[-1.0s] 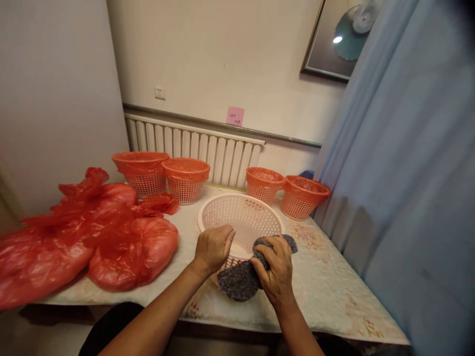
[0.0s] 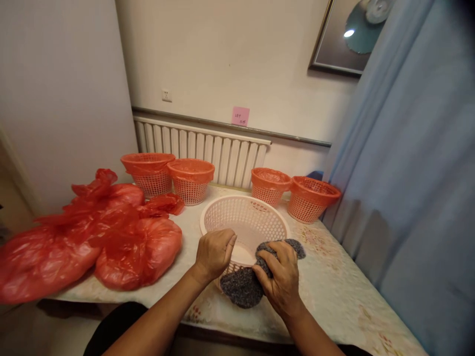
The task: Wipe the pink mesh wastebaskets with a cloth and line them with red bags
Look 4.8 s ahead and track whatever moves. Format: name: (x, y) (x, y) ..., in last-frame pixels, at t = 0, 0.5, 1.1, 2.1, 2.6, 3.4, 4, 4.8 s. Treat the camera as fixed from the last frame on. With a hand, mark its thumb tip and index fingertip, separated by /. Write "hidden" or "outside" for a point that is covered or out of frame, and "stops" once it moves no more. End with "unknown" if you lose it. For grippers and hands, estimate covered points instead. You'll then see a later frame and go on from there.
dark gray cloth: (255, 275) (259, 270) (262, 270) (265, 270) (266, 270) (266, 269) (266, 270) (276, 270)
right hand: (256, 262)/(258, 255) (255, 265)/(259, 255) (257, 265)/(260, 254) (271, 259)/(268, 250) (272, 260)/(268, 250) (272, 260)/(268, 250) (272, 261)/(269, 250) (287, 242)/(279, 242)

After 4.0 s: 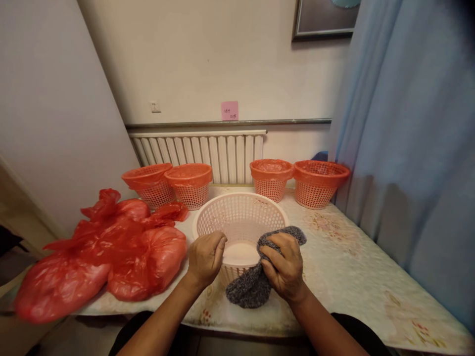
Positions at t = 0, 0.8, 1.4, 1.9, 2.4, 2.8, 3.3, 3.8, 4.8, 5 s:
pink mesh wastebasket: (240, 238) (240, 240) (236, 231) (233, 239) (234, 231) (232, 235) (235, 237) (237, 234) stops
dark gray cloth: (259, 271) (273, 269) (238, 285) (268, 271) (230, 287) (242, 279) (246, 281) (241, 282) (244, 284) (257, 280)
left hand: (223, 239)/(225, 245) (225, 239)/(227, 245) (232, 250)/(233, 258) (230, 245)/(230, 252) (229, 247)/(229, 255) (230, 244)/(230, 253) (223, 244)/(225, 251) (235, 246)/(234, 254) (237, 247)/(238, 255) (238, 247)/(238, 255)
right hand: (265, 260)/(261, 249) (282, 237)/(273, 237) (236, 257)/(238, 264) (275, 239)/(268, 242) (236, 250)/(238, 261) (256, 249)/(252, 254) (256, 250)/(255, 258) (252, 251)/(250, 259) (253, 251)/(250, 258) (269, 245)/(264, 250)

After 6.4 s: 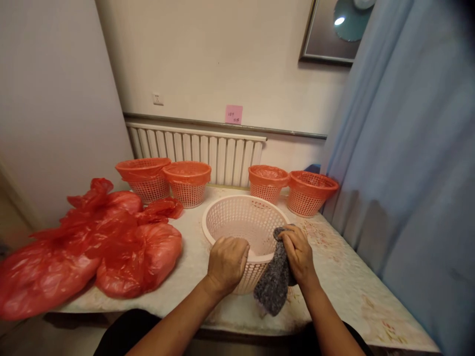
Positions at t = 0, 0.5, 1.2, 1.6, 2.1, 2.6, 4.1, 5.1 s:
pink mesh wastebasket: (245, 238) (245, 243) (267, 259) (274, 278) (280, 288) (273, 288) (249, 239) (220, 226)
dark gray cloth: (276, 274) (276, 276) (322, 268) (298, 231) (232, 236) (263, 231) (380, 313) (244, 295)
left hand: (247, 246)/(245, 255) (213, 224)/(215, 211) (229, 248)/(232, 216) (231, 262)/(230, 224) (232, 265)/(235, 239) (225, 270)/(223, 233) (212, 244)/(204, 219) (231, 239)/(226, 246)
right hand: (285, 236)/(278, 239) (287, 239)/(284, 229) (313, 232)/(304, 220) (275, 207)/(265, 199) (222, 249)/(210, 237) (275, 212)/(264, 201) (387, 322)/(391, 301) (269, 289)/(260, 267)

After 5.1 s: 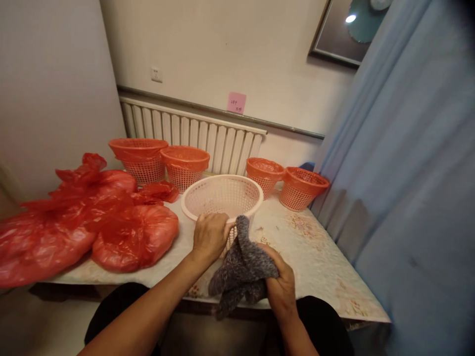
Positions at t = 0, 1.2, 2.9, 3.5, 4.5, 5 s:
pink mesh wastebasket: (222, 210) (258, 235) (260, 231) (261, 233) (250, 231) (249, 237)
dark gray cloth: (242, 270) (255, 248) (275, 229) (256, 242) (266, 230) (280, 235)
left hand: (231, 222)/(226, 228) (245, 251)/(249, 257) (247, 243)/(246, 249) (246, 223)/(246, 231) (243, 244)/(242, 251) (240, 231)/(242, 235)
right hand: (264, 266)/(258, 247) (262, 258)/(259, 238) (279, 243)/(277, 222) (247, 261)/(245, 239) (262, 249)/(264, 227) (283, 239)/(284, 223)

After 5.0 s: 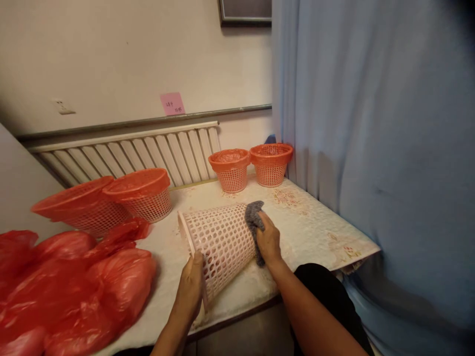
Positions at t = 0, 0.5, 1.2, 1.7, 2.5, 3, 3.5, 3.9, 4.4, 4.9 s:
pink mesh wastebasket: (218, 248) (221, 240) (214, 243) (215, 242) (216, 241) (214, 241) (211, 257) (214, 247) (212, 246) (210, 259)
dark gray cloth: (256, 225) (217, 256) (256, 234) (219, 250) (218, 257) (219, 251) (255, 237) (215, 263) (218, 256) (256, 240)
left hand: (201, 249)/(212, 249) (192, 234)/(208, 239) (218, 277)/(218, 274) unknown
right hand: (260, 228)/(256, 212) (209, 287)/(201, 264) (259, 232)/(257, 214) (218, 277)/(210, 254) (214, 284)/(207, 260) (224, 272)/(214, 251) (258, 231)/(257, 214) (213, 292)/(203, 269) (224, 278)/(212, 258) (258, 231)/(257, 215)

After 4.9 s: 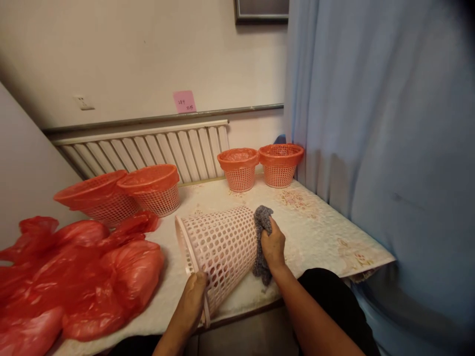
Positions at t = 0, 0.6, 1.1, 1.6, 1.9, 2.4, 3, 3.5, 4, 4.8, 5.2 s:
pink mesh wastebasket: (217, 255) (221, 247) (221, 247) (214, 253) (216, 250) (214, 255) (220, 249) (219, 247) (218, 245) (217, 242) hidden
dark gray cloth: (263, 240) (221, 268) (220, 265) (259, 241) (239, 237) (248, 243) (220, 269) (221, 263) (258, 241) (222, 257) (247, 235)
left hand: (203, 269)/(216, 269) (196, 257)/(216, 253) (201, 279)/(221, 271) (198, 280)/(226, 270) (198, 273)/(223, 266) (195, 266)/(221, 258) (191, 247)/(217, 245) (202, 274)/(222, 267) unknown
right hand: (265, 231)/(265, 215) (218, 297)/(209, 276) (224, 291)/(213, 274) (260, 238)/(260, 221) (242, 259)/(237, 239) (251, 246)/(248, 227) (223, 290)/(211, 275) (227, 286)/(214, 271) (260, 239)/(260, 222) (233, 278)/(218, 261) (253, 246)/(248, 227)

